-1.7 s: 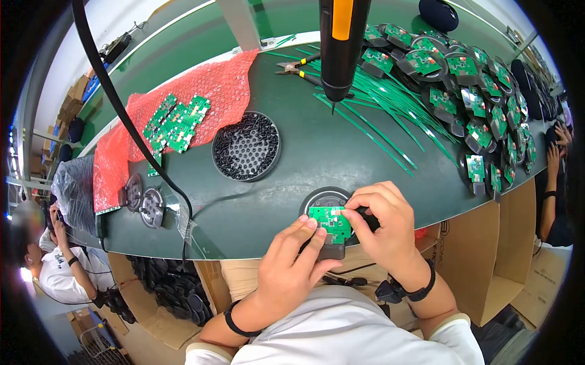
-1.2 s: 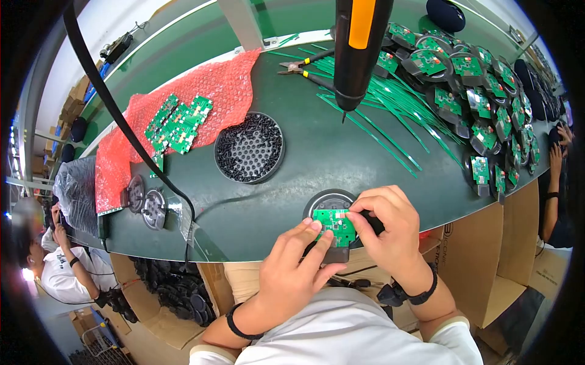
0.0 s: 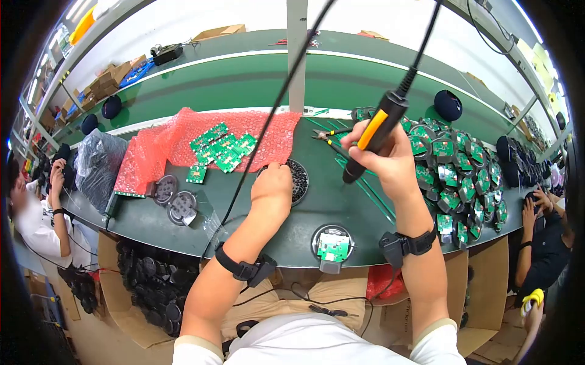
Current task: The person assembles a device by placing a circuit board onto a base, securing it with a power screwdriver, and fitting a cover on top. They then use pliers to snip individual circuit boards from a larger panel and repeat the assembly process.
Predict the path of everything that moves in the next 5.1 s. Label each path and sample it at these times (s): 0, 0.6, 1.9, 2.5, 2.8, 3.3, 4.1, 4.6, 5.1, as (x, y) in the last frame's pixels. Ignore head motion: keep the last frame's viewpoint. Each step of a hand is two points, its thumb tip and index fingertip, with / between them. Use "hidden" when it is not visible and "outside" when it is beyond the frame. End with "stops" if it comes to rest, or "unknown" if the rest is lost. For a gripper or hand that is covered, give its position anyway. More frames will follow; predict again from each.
black and yellow power screwdriver: (375, 137) (399, 183) (395, 199) (385, 199) (377, 198) (372, 209) (359, 112) stops
round black plastic base: (332, 246) (332, 246) (332, 245) (333, 246) (332, 246) (332, 246) (333, 243) (340, 262) (465, 231)
green circuit board: (333, 246) (333, 246) (334, 247) (334, 247) (333, 247) (332, 247) (333, 242) (342, 256) hidden
left hand: (287, 182)/(284, 178) (316, 233)/(319, 228) (333, 272)/(329, 244) (335, 275)/(328, 249) (332, 275)/(328, 246) (333, 275)/(328, 245) (318, 268)/(323, 249) (329, 263)/(326, 250) (298, 238)/(299, 229)
right hand: (354, 146)/(364, 115) (357, 200)/(361, 175) (348, 198)/(356, 184) (333, 205)/(341, 189) (328, 206)/(336, 189) (325, 217)/(337, 204) (368, 217)/(378, 190) (359, 271)/(361, 264) (459, 232)/(464, 233)

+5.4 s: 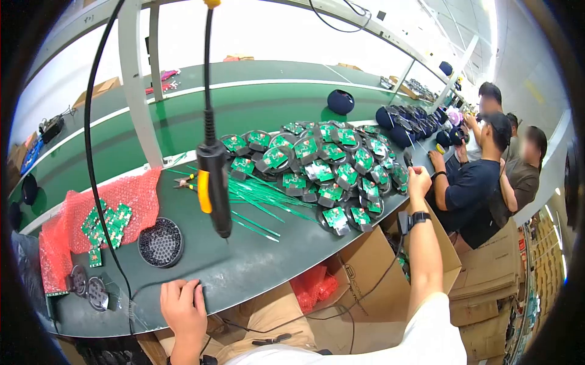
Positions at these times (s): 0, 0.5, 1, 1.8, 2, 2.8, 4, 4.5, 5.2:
round black plastic base: (98, 294) (98, 294) (100, 293) (197, 289) (195, 287) (195, 287) (207, 284) (214, 288) (214, 288)
green circuit board: (95, 257) (95, 257) (95, 257) (95, 257) (95, 257) (219, 316) (215, 280) (222, 279) (220, 288)
left hand: (198, 290)/(194, 284) (198, 289)/(193, 286) (99, 293)/(93, 291) (210, 319)/(197, 299) (133, 294)/(124, 290) (195, 325)/(197, 317) (217, 311)/(196, 290) (216, 314)/(198, 291) (225, 318)/(207, 289)
right hand: (410, 168)/(413, 169) (403, 157)/(404, 150) (266, 263)/(267, 257) (246, 280)/(246, 277) (245, 281)/(246, 279) (214, 308)/(202, 295) (234, 278)/(234, 273) (225, 273)/(223, 265) (225, 288)/(219, 276)

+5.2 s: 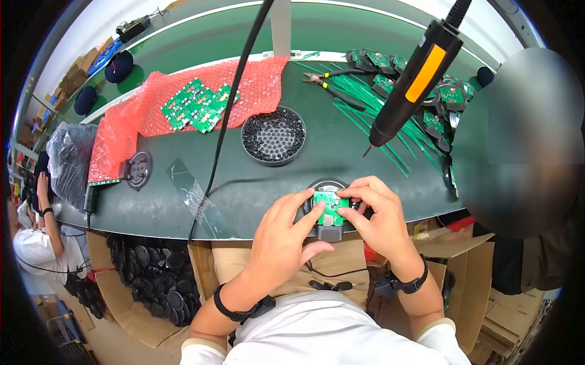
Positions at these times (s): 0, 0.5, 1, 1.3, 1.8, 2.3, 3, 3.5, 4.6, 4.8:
round black plastic base: (328, 207) (331, 206) (330, 205) (329, 205) (331, 206) (327, 209) (327, 211) (336, 211) (343, 220) (342, 221)
green circuit board: (330, 208) (331, 207) (319, 205) (317, 206) (332, 208) (324, 207) (329, 212) (333, 199) (339, 206) (339, 205)
left hand: (326, 247)/(326, 205) (330, 243)/(324, 204) (330, 244)/(326, 206) (331, 245)/(327, 206) (330, 245)/(321, 206) (323, 252)/(316, 208) (311, 242)/(318, 216) (324, 222)/(322, 204) (333, 224)/(334, 208) (333, 224)/(334, 207)
right hand: (343, 211)/(342, 194) (396, 244)/(396, 243) (375, 237)/(380, 236) (354, 249)/(357, 241) (365, 213)/(367, 205) (332, 216)/(340, 194) (336, 217)/(339, 196) (346, 222)/(344, 197) (350, 221)/(343, 205) (350, 222)/(343, 205)

